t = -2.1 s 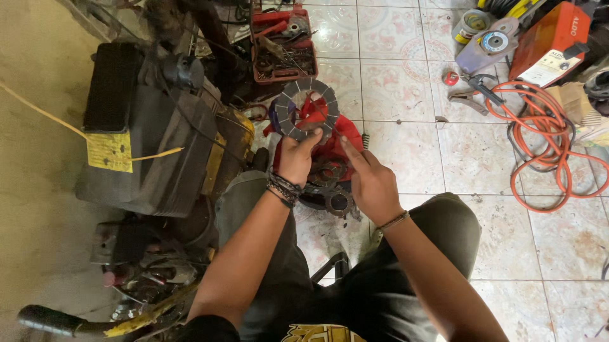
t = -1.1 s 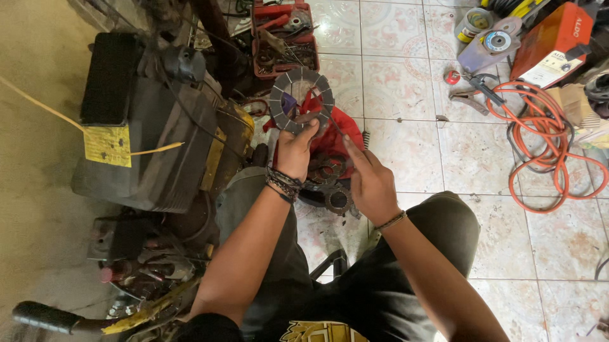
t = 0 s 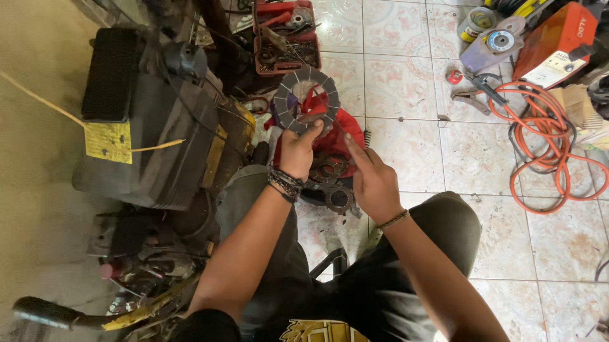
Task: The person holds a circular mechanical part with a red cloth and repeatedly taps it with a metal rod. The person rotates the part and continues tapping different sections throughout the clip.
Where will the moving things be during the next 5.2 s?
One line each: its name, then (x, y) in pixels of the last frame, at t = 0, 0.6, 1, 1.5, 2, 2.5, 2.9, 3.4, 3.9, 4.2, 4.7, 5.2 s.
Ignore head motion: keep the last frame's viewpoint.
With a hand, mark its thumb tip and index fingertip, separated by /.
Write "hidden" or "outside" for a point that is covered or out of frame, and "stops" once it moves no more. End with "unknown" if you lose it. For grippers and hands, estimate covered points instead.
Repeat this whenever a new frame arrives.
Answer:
left hand: (311, 126)/(314, 123) (319, 124)/(319, 117) (318, 121)/(318, 115) (313, 120)/(313, 114) (313, 119)/(314, 112) (317, 119)/(316, 113) (326, 123)/(326, 118) (327, 126)/(327, 120) (324, 127)/(326, 124) (311, 125)/(312, 122) (321, 124)/(321, 118) (312, 125)/(314, 124)

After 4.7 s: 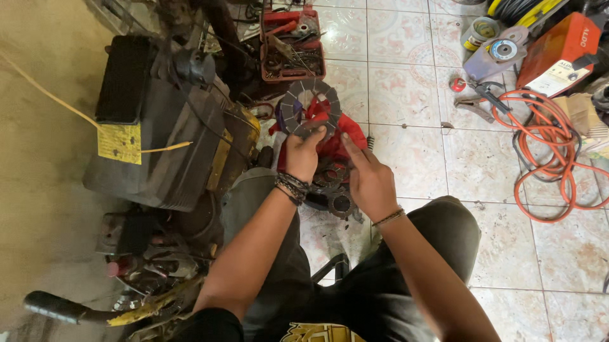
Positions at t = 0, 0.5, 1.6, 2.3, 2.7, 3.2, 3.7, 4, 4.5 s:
grey grooved clutch friction ring: (310, 110) (305, 109) (314, 112) (308, 108) (286, 94) (308, 105) (297, 101) stops
thin metal hacksaw blade: (344, 138) (346, 143) (348, 139) (344, 142) (364, 143) (362, 143) (351, 147) (352, 148) (344, 142)
left hand: (324, 129)/(324, 124) (315, 131)/(317, 130) (323, 136)/(324, 138) (316, 131)/(317, 135) (298, 115)/(300, 116) (319, 126)/(320, 119) (308, 121)/(310, 115) (299, 128)/(301, 124) (306, 126)/(308, 126)
right hand: (360, 167)/(343, 138) (361, 172)/(344, 144) (363, 169)/(346, 138) (360, 173)/(342, 141) (378, 169)/(364, 143) (375, 168)/(361, 141) (366, 173)/(351, 146) (370, 175)/(352, 148) (360, 171)/(343, 141)

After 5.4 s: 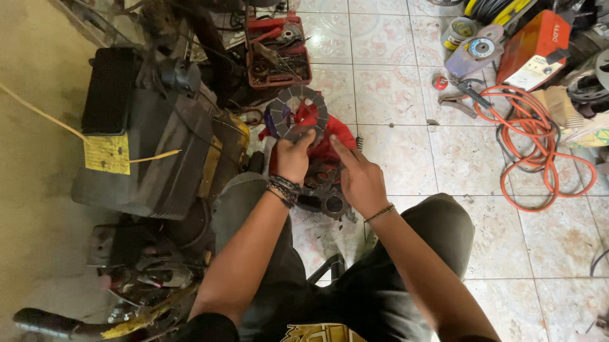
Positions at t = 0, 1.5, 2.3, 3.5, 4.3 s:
grey grooved clutch friction ring: (299, 114) (291, 107) (309, 113) (304, 113) (274, 101)
thin metal hacksaw blade: (334, 139) (357, 141) (343, 143) (335, 139) (355, 137)
left hand: (307, 137)/(308, 138) (300, 127)/(303, 124) (314, 137)/(316, 132) (308, 140)/(309, 138) (289, 118)/(291, 113)
right hand: (349, 166)/(330, 138) (373, 165)/(363, 146) (359, 164)/(343, 142) (348, 167)/(332, 137) (366, 166)/(359, 138)

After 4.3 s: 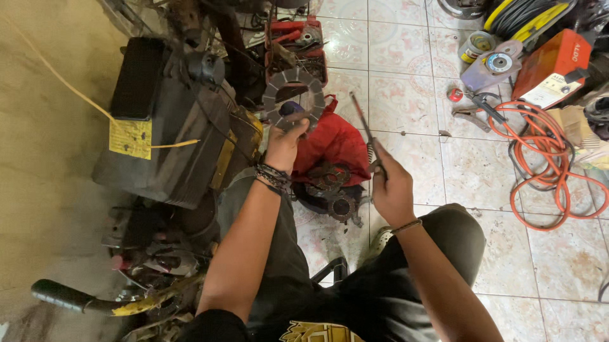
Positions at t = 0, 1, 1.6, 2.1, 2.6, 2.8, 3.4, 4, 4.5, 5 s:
grey grooved clutch friction ring: (293, 100) (354, 126) (327, 106) (326, 107) (307, 99) (293, 92) (326, 105) (325, 107) (349, 122) (355, 133)
thin metal hacksaw blade: (371, 140) (403, 134) (355, 153) (354, 156) (351, 158) (366, 153) (369, 143) (375, 138) (397, 128) (394, 125)
left hand: (307, 118)/(309, 113) (354, 143)/(351, 154) (319, 126)/(324, 130) (314, 132)/(319, 138) (306, 117)/(311, 125) (289, 117)/(288, 141) (317, 131)/(327, 131) (328, 137)/(330, 138) (349, 156)/(350, 153) (362, 156)/(366, 148)
right hand: (380, 170)/(374, 141) (393, 148)/(417, 125) (369, 179)/(355, 155) (369, 184)/(351, 156) (368, 183)/(348, 157) (380, 181)/(366, 155) (382, 171)/(372, 145) (378, 160)/(380, 133) (386, 147)/(407, 123) (386, 148)/(405, 124)

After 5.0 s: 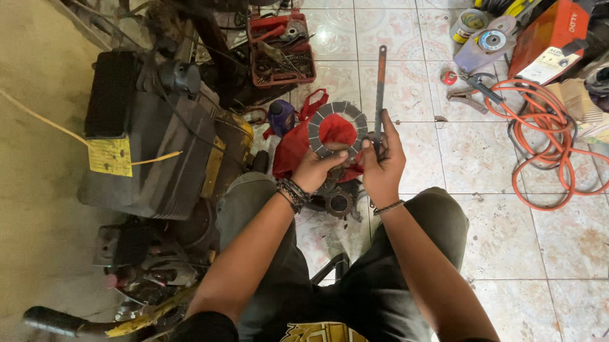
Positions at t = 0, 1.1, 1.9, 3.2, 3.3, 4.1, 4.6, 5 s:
grey grooved clutch friction ring: (338, 131) (295, 109) (278, 105) (290, 120) (297, 123) (284, 114) (317, 134) (332, 145)
thin metal hacksaw blade: (378, 120) (337, 139) (336, 147) (345, 165) (342, 165) (358, 145) (356, 141) (363, 138)
left hand: (347, 154)/(351, 146) (306, 127)/(310, 125) (291, 133)/(292, 133) (294, 141)/(296, 136) (300, 145)/(302, 141) (294, 136)/(296, 131) (312, 155)/(313, 152) (327, 166)/(329, 162)
right hand: (371, 144)/(388, 118) (354, 166)/(336, 141) (356, 173)/(335, 148) (373, 185)/(350, 168) (369, 185)/(346, 166) (374, 168)/(360, 145) (360, 160)/(362, 135) (359, 161)/(369, 133)

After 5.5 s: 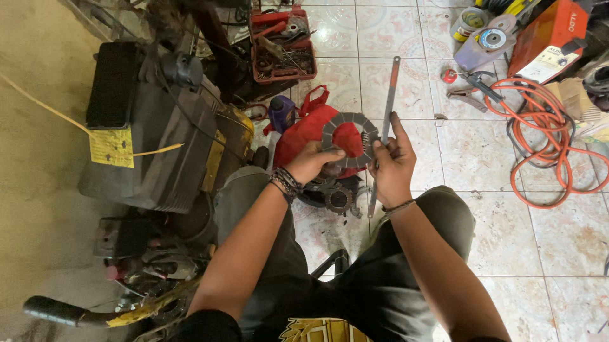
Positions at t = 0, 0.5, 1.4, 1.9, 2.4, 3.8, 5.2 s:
grey grooved clutch friction ring: (349, 140) (352, 126) (313, 100) (314, 101) (306, 98) stops
thin metal hacksaw blade: (384, 134) (386, 126) (336, 139) stops
left hand: (346, 154)/(345, 159) (353, 147)/(350, 152) (314, 131)/(315, 122) (319, 126)/(323, 118) (304, 128)/(305, 126) (309, 127)/(311, 127) (313, 123)/(313, 122)
right hand: (378, 144)/(395, 120) (378, 137)/(399, 114) (352, 166)/(334, 139) stops

